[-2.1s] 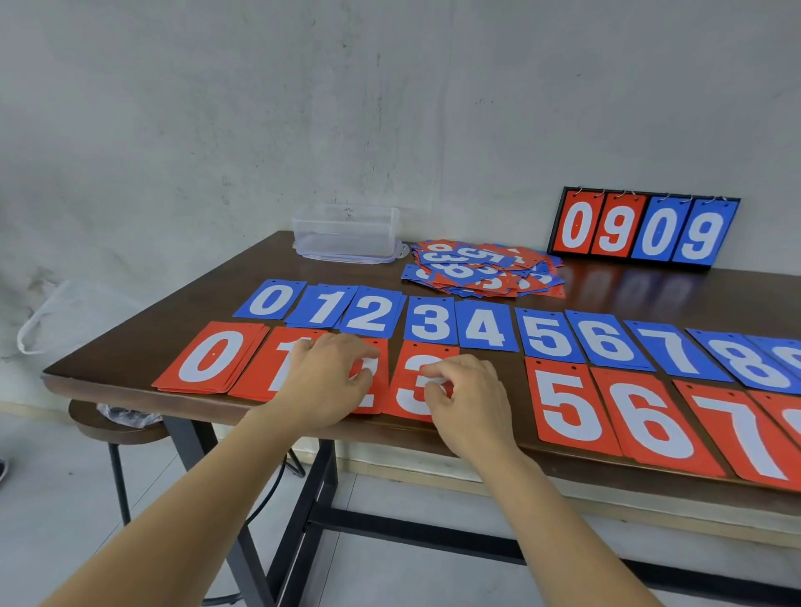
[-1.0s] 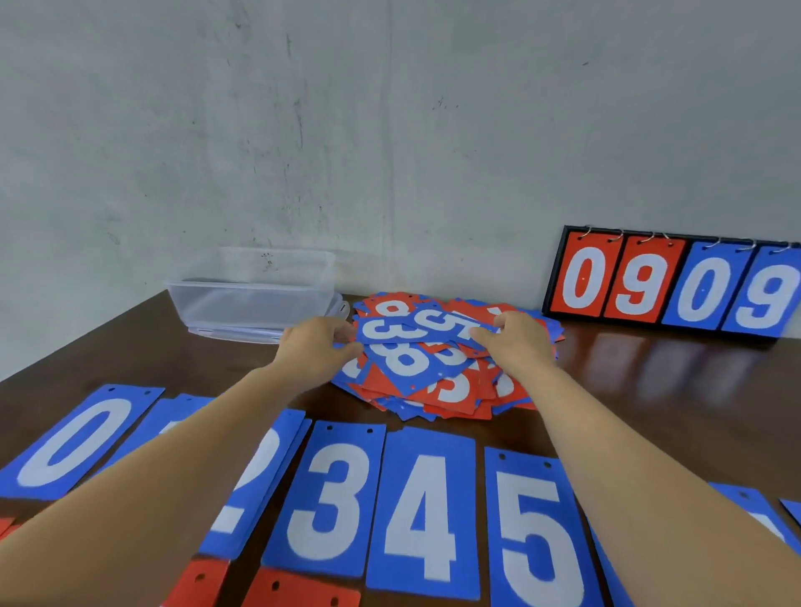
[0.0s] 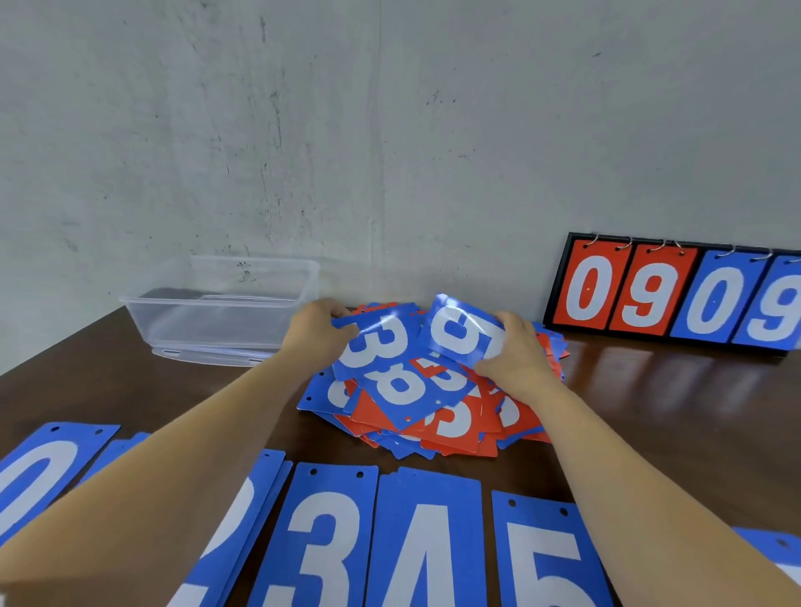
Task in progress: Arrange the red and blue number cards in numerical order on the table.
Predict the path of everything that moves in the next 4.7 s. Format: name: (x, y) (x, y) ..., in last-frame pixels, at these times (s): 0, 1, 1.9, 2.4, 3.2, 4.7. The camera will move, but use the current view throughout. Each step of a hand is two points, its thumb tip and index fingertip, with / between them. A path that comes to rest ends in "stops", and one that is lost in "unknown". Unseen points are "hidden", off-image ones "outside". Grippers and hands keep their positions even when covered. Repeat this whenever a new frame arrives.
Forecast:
blue number 3 card: (373, 340) (362, 340) (322, 505) (309, 555) (305, 575) (305, 575)
blue number 5 card: (461, 330) (519, 352) (564, 567) (559, 604) stops
left hand: (350, 326)/(347, 328) (332, 356)/(335, 350) (297, 501)/(301, 485) (281, 551)/(273, 488) (312, 477)/(303, 465) (400, 345)/(378, 289)
right hand: (469, 364)/(490, 318) (553, 322)/(548, 325) (593, 498)/(592, 471) (575, 553)/(592, 534) (553, 449)/(555, 452) (522, 342)/(521, 336)

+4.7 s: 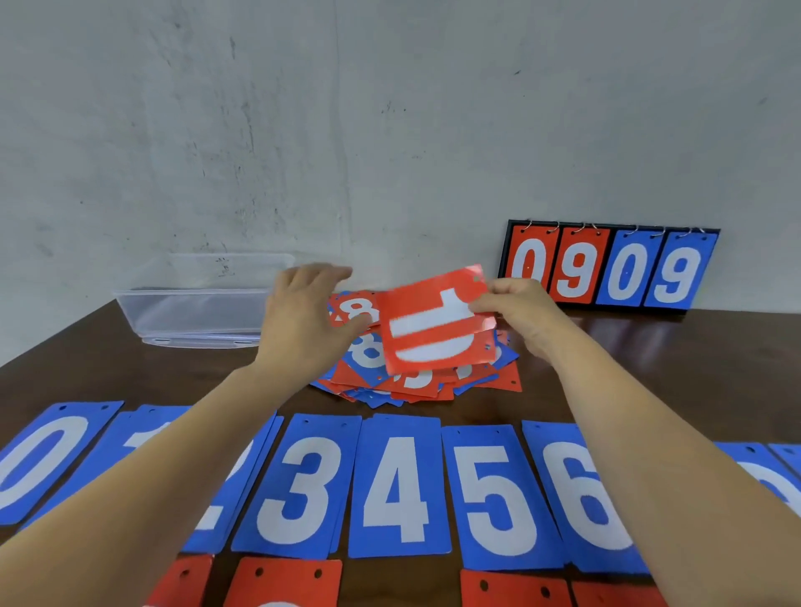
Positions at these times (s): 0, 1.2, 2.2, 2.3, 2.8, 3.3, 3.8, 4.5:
red number 1 card: (432, 313) (407, 335) (270, 448) (214, 506) outside outside outside outside
red number 0 card: (438, 350) (330, 333) (79, 408) (38, 443) (13, 555) (52, 555) outside outside
blue number 2 card: hidden hidden (415, 337) (415, 337) (415, 337) (415, 337) (415, 337) (442, 326)
left hand: (368, 311)/(347, 268) (298, 347)/(304, 335) outside outside outside outside (155, 486)/(169, 425) (336, 381)/(335, 355)
right hand: (466, 305)/(465, 300) (417, 336)/(415, 345) (249, 468)/(251, 458) (179, 541)/(173, 530) outside outside (307, 487)/(332, 454) (459, 343)/(488, 317)

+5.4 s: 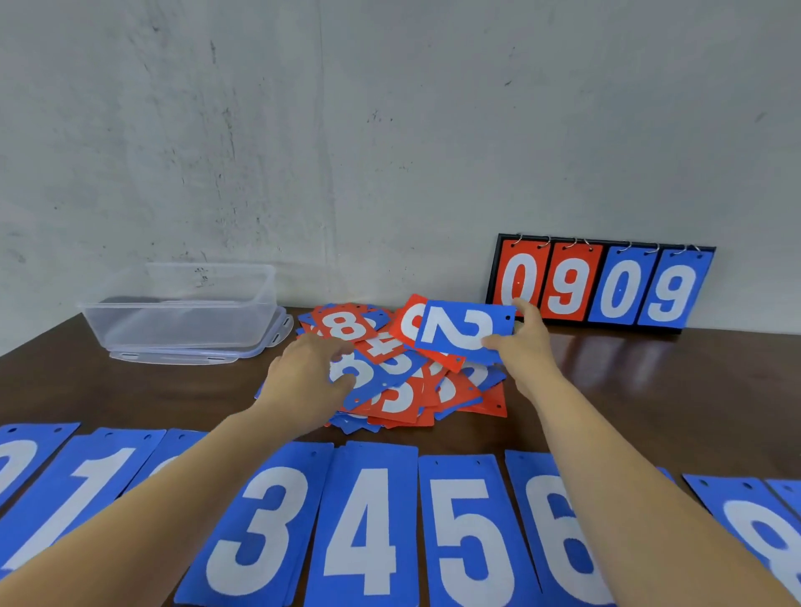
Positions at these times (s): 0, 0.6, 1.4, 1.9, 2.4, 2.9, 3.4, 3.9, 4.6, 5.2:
blue number 2 card: (463, 330) (449, 344) (455, 307) (458, 353) (336, 470) outside (150, 574) (111, 498) (166, 508) (172, 496)
red number 5 card: (413, 325) (387, 347) (298, 326) (291, 356) (290, 376) (401, 584) (375, 575) (371, 592) outside outside
left hand: (353, 371)/(351, 338) (374, 342)/(360, 357) (291, 351)/(264, 334) (244, 374)/(212, 335) (254, 459)/(243, 462) (235, 581)/(256, 601) (95, 591)/(109, 578) (81, 486)/(63, 496) (136, 495)/(108, 497) (182, 519)/(161, 474)
right hand: (483, 342)/(510, 303) (471, 353)/(480, 339) (495, 318)/(493, 316) (497, 321)/(501, 325) (395, 421)/(399, 431) (358, 527)/(379, 568) outside/(434, 489) outside/(419, 528) outside/(522, 597) outside

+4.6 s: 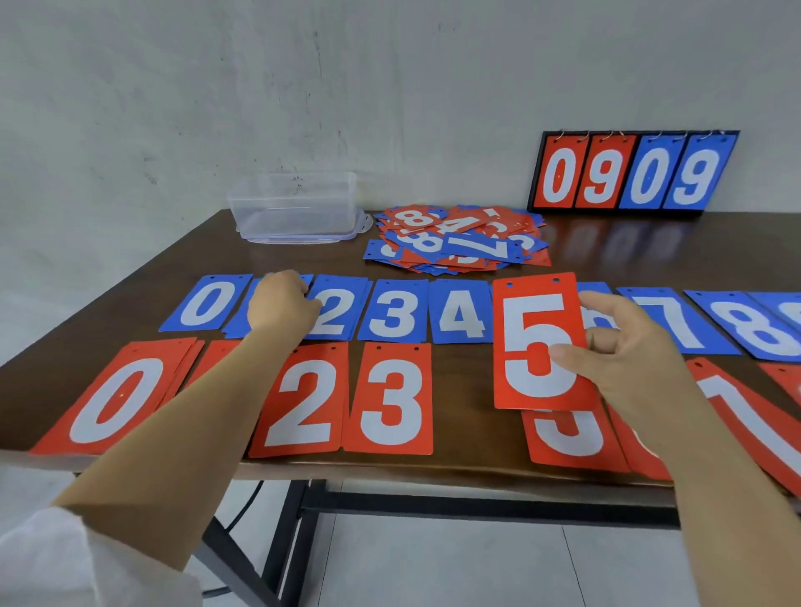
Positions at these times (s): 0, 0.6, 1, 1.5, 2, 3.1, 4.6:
red number 5 card: (541, 342) (607, 379) (552, 398) stops
blue number 7 card: (479, 247) (479, 247) (479, 247) (479, 247) (479, 247) (483, 244) (373, 224)
blue number 8 card: (423, 242) (423, 242) (423, 242) (423, 242) (423, 242) (434, 240) (476, 224)
left hand: (316, 299)/(303, 297) (359, 295)/(337, 277) (381, 305)/(357, 281) (423, 300)/(402, 276) (431, 257)/(414, 241) (441, 235)/(420, 208) (360, 230)/(363, 230)
right hand: (550, 345)/(573, 297) (622, 389)/(642, 337) (568, 404)/(592, 351) (562, 353)/(579, 308) (539, 261)/(548, 244) (495, 255)/(500, 224) (500, 224)/(507, 223)

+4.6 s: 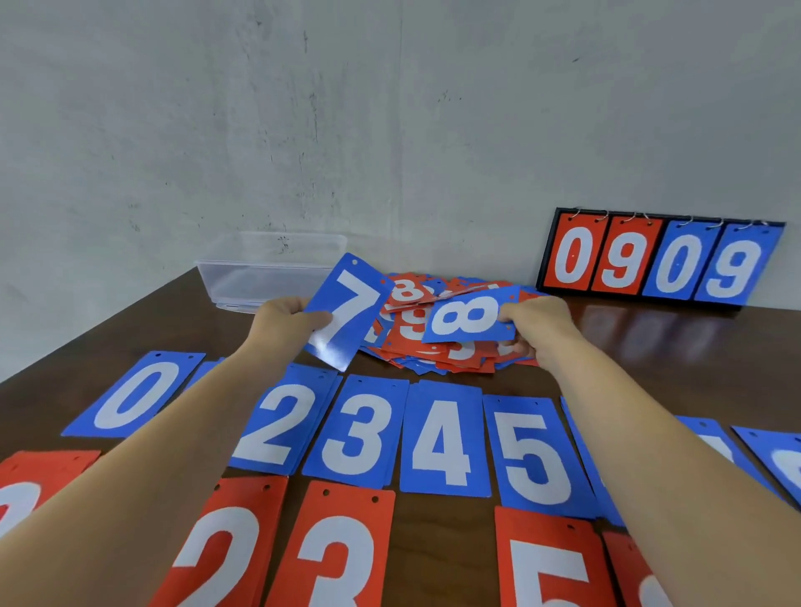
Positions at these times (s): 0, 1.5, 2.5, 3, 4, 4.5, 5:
blue number 7 card: (344, 310) (698, 435) (709, 463) stops
blue number 8 card: (469, 315) outside outside stops
red number 4 card: (453, 289) (453, 289) (453, 289) (453, 289) (465, 304) (464, 299) (389, 269)
left hand: (328, 316)/(331, 318) (708, 451)/(696, 437) (670, 424)/(626, 396) (475, 380)/(457, 366) (465, 312)/(438, 281) (452, 295)/(448, 285) (378, 275)/(376, 280)
right hand: (498, 317)/(507, 319) outside (797, 422)/(799, 397) (604, 376)/(616, 376) (500, 311)/(519, 295) (505, 330)/(520, 303) (449, 319)/(483, 306)

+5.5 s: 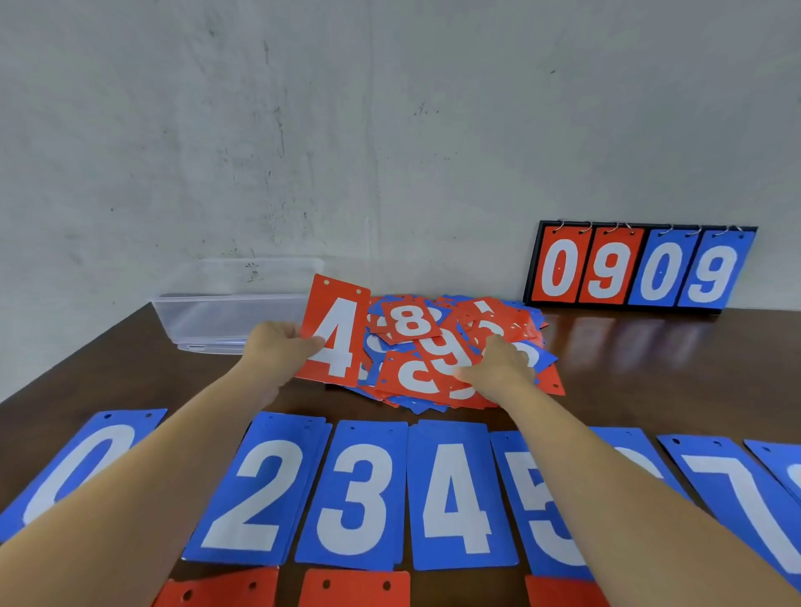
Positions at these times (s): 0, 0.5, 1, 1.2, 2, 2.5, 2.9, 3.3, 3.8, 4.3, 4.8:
red number 4 card: (333, 330) (369, 325) (395, 336) (400, 342) (425, 556) outside outside outside outside outside hidden
red number 6 card: (444, 352) (513, 332) (546, 373) (573, 376) outside outside outside outside outside hidden hidden
left hand: (323, 333)/(317, 337) (356, 333)/(353, 333) (380, 353)/(376, 348) (388, 365)/(385, 359) outside/(396, 574) outside outside outside/(487, 562) (390, 433)/(368, 390) (311, 357)/(304, 331) (307, 359)/(299, 335)
right hand: (455, 368)/(491, 342) (548, 315)/(547, 318) (590, 313)/(586, 329) (608, 350)/(614, 337) outside outside outside/(786, 567) (762, 598)/(753, 521) (585, 417)/(590, 385) (440, 336)/(461, 343) (407, 333)/(446, 306)

